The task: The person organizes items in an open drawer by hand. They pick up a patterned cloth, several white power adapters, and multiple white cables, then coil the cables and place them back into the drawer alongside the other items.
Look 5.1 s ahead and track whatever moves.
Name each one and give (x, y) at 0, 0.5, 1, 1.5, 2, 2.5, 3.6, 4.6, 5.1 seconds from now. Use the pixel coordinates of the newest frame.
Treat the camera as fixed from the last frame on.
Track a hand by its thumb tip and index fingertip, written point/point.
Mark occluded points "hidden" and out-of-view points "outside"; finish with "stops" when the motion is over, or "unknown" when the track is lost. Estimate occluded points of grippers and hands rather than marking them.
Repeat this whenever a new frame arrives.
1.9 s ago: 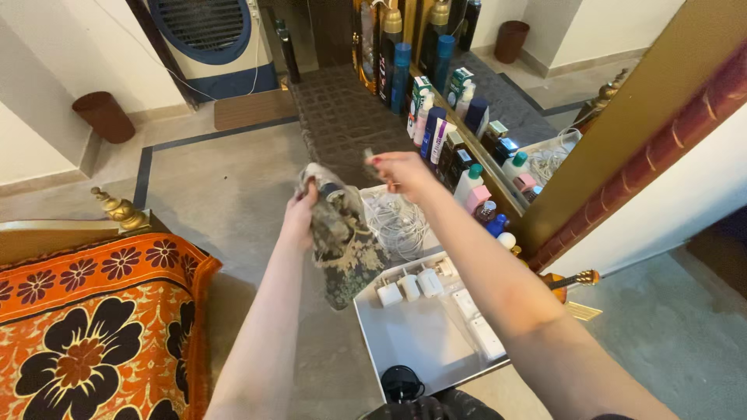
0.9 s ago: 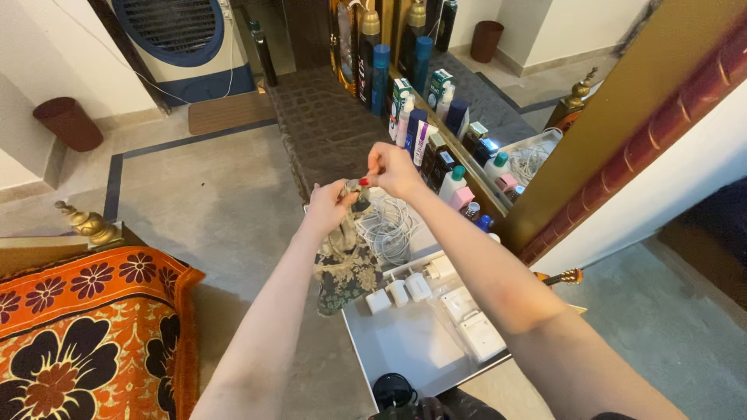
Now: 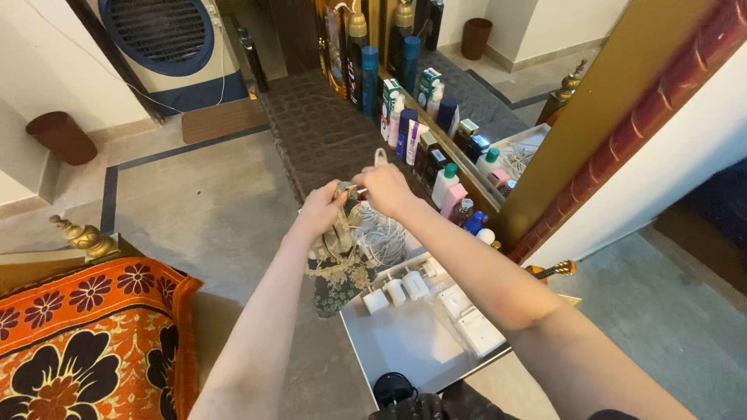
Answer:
white charging cable: (364, 187) (360, 177) (391, 153) (386, 157) (389, 147) (371, 162) (390, 149) (394, 155) (397, 157)
left hand: (346, 195)/(344, 190) (340, 193)/(336, 199) (331, 190)/(330, 189) (346, 185)/(342, 179) (334, 180)/(329, 176) (349, 174)/(346, 174) (345, 175)/(341, 177) (355, 181)/(348, 176) (354, 182)/(350, 179)
right hand: (367, 195)/(356, 185) (380, 170)/(378, 178) (443, 133)/(442, 135) (358, 186)/(358, 180) (405, 146)/(405, 146) (384, 173)/(371, 155) (403, 163)/(398, 139) (390, 157)/(393, 158) (396, 164)/(387, 148)

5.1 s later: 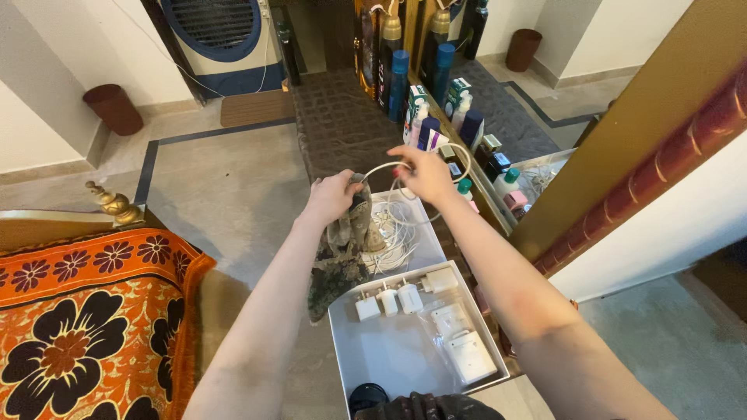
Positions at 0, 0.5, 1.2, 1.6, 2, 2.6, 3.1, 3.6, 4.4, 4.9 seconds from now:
dark floral patterned cloth: (341, 251) (345, 254) (352, 232) (347, 233) (352, 240) (350, 255) stops
white charging cable: (403, 165) (423, 164) (405, 177) (401, 178) (413, 188) (371, 204) (347, 197) (319, 189) (335, 220) (333, 217)
left hand: (357, 185)/(354, 181) (358, 188)/(358, 181) (341, 164)/(348, 163) (339, 161)/(341, 162) (343, 175)/(336, 170) (362, 183)/(366, 210) (327, 174)/(347, 195) (266, 144)/(282, 132) (328, 188)/(342, 227) (327, 182)/(323, 208)
right hand: (400, 172)/(393, 155) (384, 162)/(378, 168) (364, 189)/(358, 184) (361, 186)/(360, 191) (387, 199)/(384, 199) (367, 197)/(368, 192) (357, 185)/(354, 189) (354, 205)/(345, 200) (344, 180)/(349, 182) (343, 196)/(343, 192)

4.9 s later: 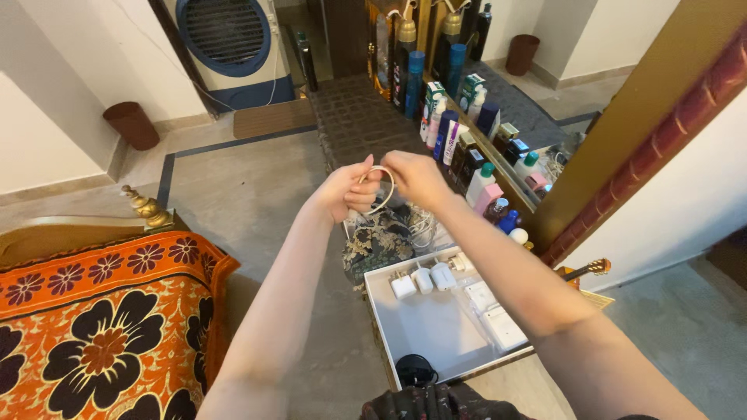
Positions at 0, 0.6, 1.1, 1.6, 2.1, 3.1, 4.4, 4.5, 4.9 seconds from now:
white charging cable: (376, 189) (360, 158) (411, 175) (420, 170) (389, 161) (412, 179) (355, 166) (356, 168) (356, 189)
left hand: (370, 157)/(367, 181) (364, 139)/(341, 121) (404, 153)/(426, 185) (395, 143)/(402, 167) (380, 130)/(390, 128) (396, 148)/(401, 174) (324, 165)/(336, 168) (328, 166)/(339, 170) (323, 148)/(345, 182)
right hand: (384, 170)/(384, 166) (393, 195)/(385, 200) (415, 163)/(418, 159) (422, 144)/(430, 164) (415, 197)/(403, 179) (406, 145)/(413, 170) (382, 184)/(363, 177) (375, 176)/(365, 180) (371, 186)/(373, 198)

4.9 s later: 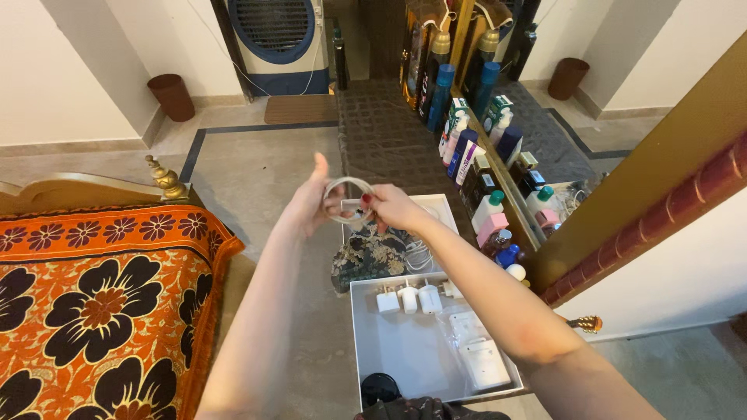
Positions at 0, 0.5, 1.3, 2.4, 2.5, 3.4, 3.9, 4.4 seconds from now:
white charging cable: (348, 199) (356, 205) (361, 197) (339, 204) (337, 205) (334, 201) (329, 209) (322, 204)
left hand: (319, 155)/(336, 192) (346, 162)/(335, 192) (353, 156)/(352, 182) (345, 178)/(330, 190) (345, 179)/(329, 189) (329, 166)/(318, 185) (320, 170)/(315, 191) (306, 165)/(296, 175)
right hand: (365, 198)/(367, 210) (377, 177)/(374, 178) (370, 178)/(357, 184) (362, 216)/(363, 212) (357, 212)/(358, 209) (350, 213)/(351, 198) (344, 220)/(344, 213) (352, 202)/(340, 212)

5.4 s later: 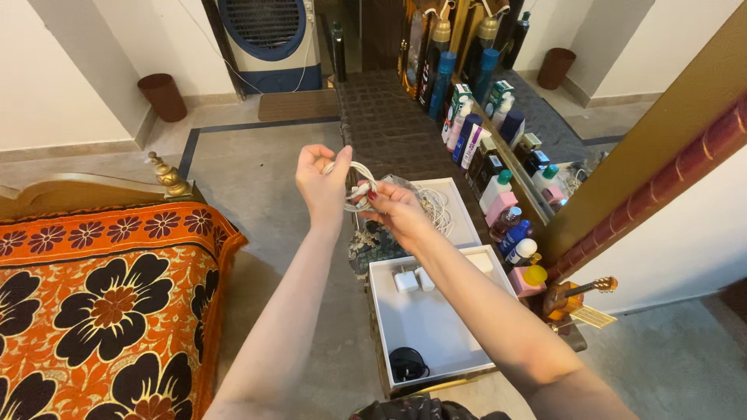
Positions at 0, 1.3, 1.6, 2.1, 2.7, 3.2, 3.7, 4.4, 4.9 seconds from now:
white charging cable: (356, 187) (363, 196) (364, 195) (367, 190) (403, 236) (416, 295) (453, 347) (453, 356) (452, 354)
left hand: (346, 150)/(330, 156) (364, 158)/(345, 157) (364, 156)/(346, 156) (350, 157)/(351, 164) (380, 235)/(380, 237) (394, 290)/(392, 283) (431, 316)/(437, 312) (444, 329)/(448, 326) (445, 275)/(444, 274)
right hand: (370, 195)/(359, 187) (375, 213)/(369, 199) (380, 197)/(372, 194) (387, 197)/(376, 191) (418, 227)/(416, 223) (430, 292)/(426, 285) (460, 337)/(456, 327) (469, 345)/(469, 336) (459, 280)/(461, 282)

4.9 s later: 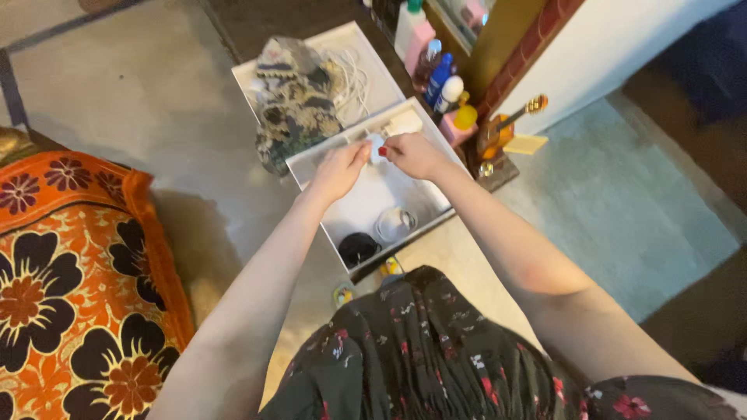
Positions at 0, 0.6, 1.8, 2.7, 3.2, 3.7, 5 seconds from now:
dark floral patterned cloth: (294, 105) (288, 105) (296, 105) (323, 126) (328, 125) (296, 122) (299, 130)
white charging cable: hidden (345, 107) (327, 75) (310, 69) (309, 69) (278, 63) (296, 91)
left hand: (368, 151)/(367, 151) (324, 117)/(307, 94) (218, 45)/(214, 44) (281, 73)/(281, 75) (278, 67)/(272, 66) (234, 60)/(225, 47) (272, 72)/(275, 72)
right hand: (386, 153)/(389, 154) (358, 108)/(349, 98) (319, 66)/(315, 67) (328, 86)/(315, 82) (317, 82)/(315, 78) (298, 75)/(281, 66) (299, 61)/(294, 56)

